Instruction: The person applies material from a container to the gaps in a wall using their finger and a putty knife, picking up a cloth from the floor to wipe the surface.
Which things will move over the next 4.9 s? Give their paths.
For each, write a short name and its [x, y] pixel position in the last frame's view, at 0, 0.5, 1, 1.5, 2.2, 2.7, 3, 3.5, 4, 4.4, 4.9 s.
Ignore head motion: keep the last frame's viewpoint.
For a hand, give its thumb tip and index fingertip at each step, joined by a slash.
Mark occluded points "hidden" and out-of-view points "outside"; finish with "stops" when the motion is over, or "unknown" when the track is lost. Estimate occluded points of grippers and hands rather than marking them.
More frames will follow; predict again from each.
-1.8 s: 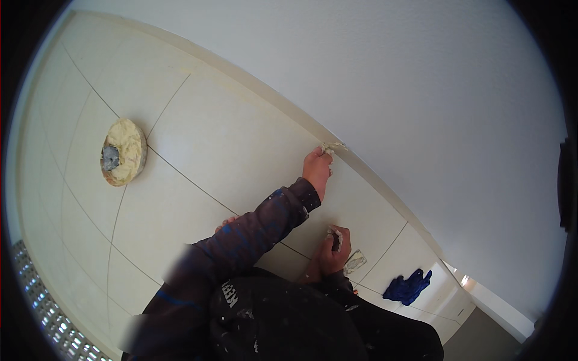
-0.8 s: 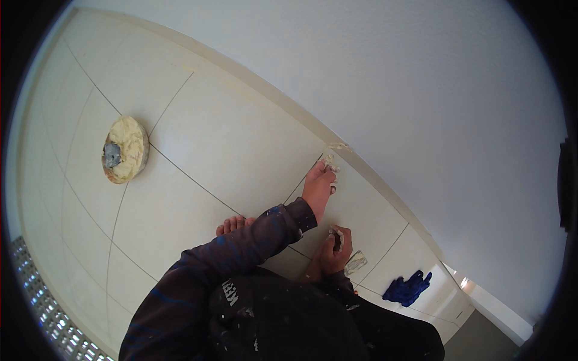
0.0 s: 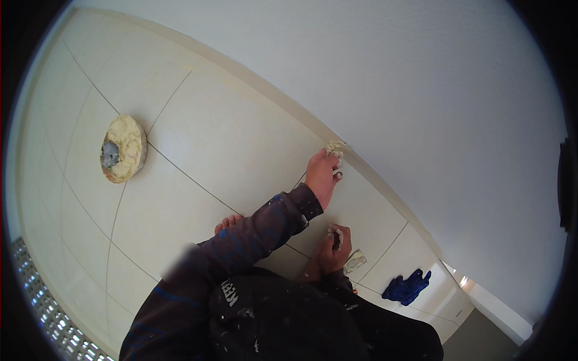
left hand: [336, 159]/[340, 150] [346, 168]/[351, 160] [333, 170]/[338, 158] [350, 180]/[343, 153] [341, 158]/[338, 148] [358, 175]/[347, 146] [363, 186]/[350, 151] [361, 186]/[346, 150] [359, 183]/[345, 147] [351, 180]/[335, 148] [353, 178]/[339, 150]

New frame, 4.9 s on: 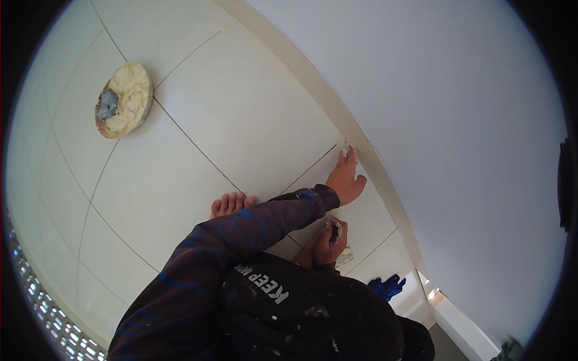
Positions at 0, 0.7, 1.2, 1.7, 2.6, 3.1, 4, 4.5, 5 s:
round container of cream putty: [125, 99] [125, 99] [125, 99] [125, 99] [125, 99] [125, 99] [156, 131] [176, 173] [186, 173]
dark blue cloth: [387, 287] [387, 287] [387, 287] [387, 287] [387, 287] [387, 287] [395, 302] [388, 279] [390, 275]
putty knife: [345, 256] [345, 257] [347, 259] [346, 259] [346, 258] [342, 265] [357, 303] stops
left hand: [359, 177]/[350, 146] [361, 179]/[346, 145] [337, 168]/[327, 134] [333, 175]/[339, 148] [321, 157]/[320, 130] [347, 193]/[357, 171] [231, 189]/[224, 172] [261, 217]/[255, 206] [256, 217]/[249, 201]
right hand: [330, 228]/[330, 219] [331, 227]/[332, 220] [331, 228]/[332, 220] [330, 228]/[330, 220] [339, 251]/[349, 248] [320, 271]/[336, 272] [374, 290]/[383, 295] [362, 241]/[372, 239] [383, 238]/[387, 234]

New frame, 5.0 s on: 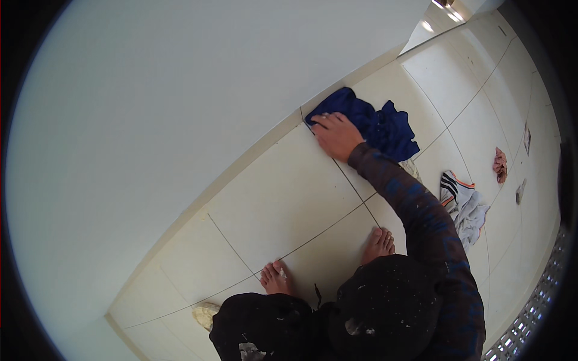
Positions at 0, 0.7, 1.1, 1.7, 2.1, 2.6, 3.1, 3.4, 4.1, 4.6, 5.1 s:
round container of cream putty: [206, 315] [233, 285] [274, 239] [284, 244] stops
dark blue cloth: [375, 126] [454, 147] [460, 141] stops
left hand: [281, 266]/[272, 265] [251, 281]/[244, 278] [286, 250]/[278, 244] [335, 232]/[326, 229] [325, 235]/[317, 234] [313, 188]/[312, 173] [376, 70]/[382, 61] [376, 68]/[381, 60] [386, 67]/[390, 59] [351, 86]/[358, 76] [374, 73]/[379, 65]
right hand: [322, 135]/[318, 128] [467, 114]/[475, 110] [424, 152]/[426, 140] [419, 188]/[424, 178] stops

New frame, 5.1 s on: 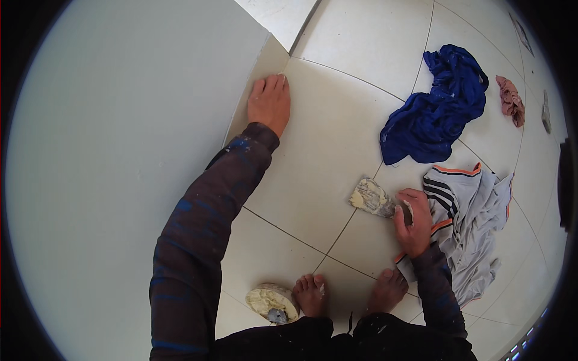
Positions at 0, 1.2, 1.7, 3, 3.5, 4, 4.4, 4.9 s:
left hand: [279, 96]/[280, 80] [279, 92]/[282, 79] [245, 174]/[247, 156] [294, 303]/[295, 290] [266, 265]/[263, 247] [264, 140]/[264, 126] [245, 192]/[245, 172] [262, 158]/[264, 128]
right hand: [400, 209]/[401, 196] [399, 212]/[401, 199] [400, 209]/[401, 197] [407, 196]/[407, 184] [407, 202]/[407, 191] [402, 208]/[403, 197] stops

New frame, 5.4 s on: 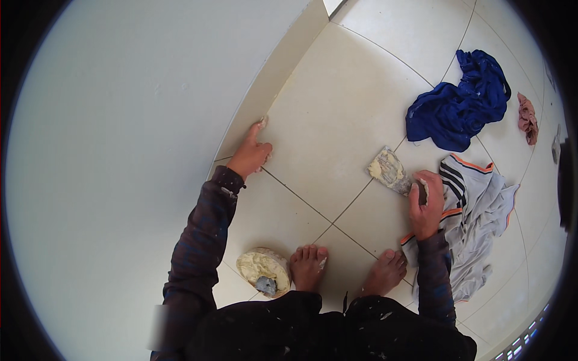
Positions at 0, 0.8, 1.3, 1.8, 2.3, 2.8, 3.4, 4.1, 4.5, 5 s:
left hand: [269, 147]/[264, 127] [283, 125]/[279, 104] [278, 126]/[278, 113] [287, 154]/[273, 131] [320, 57]/[323, 40] [280, 114]/[283, 96] [323, 56]/[329, 40] [267, 142]/[267, 125] [245, 191]/[244, 171] [254, 186]/[254, 159]

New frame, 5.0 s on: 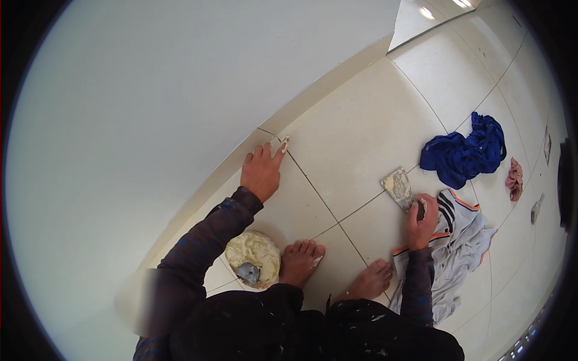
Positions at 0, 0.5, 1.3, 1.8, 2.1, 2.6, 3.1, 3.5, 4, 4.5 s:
left hand: [272, 169]/[282, 144] [272, 165]/[282, 146] [275, 168]/[279, 142] [242, 229]/[241, 208] [263, 270]/[263, 263] [275, 257]/[282, 256] [255, 223]/[265, 211] [275, 154]/[278, 150] [267, 148]/[273, 142] [256, 158]/[258, 150]
right hand: [417, 206]/[419, 198] [417, 203]/[420, 195] [416, 202]/[419, 194] [421, 200]/[423, 191] [408, 191]/[409, 179] [335, 234]/[330, 223] [357, 218]/[354, 208] [360, 222]/[358, 210] stops

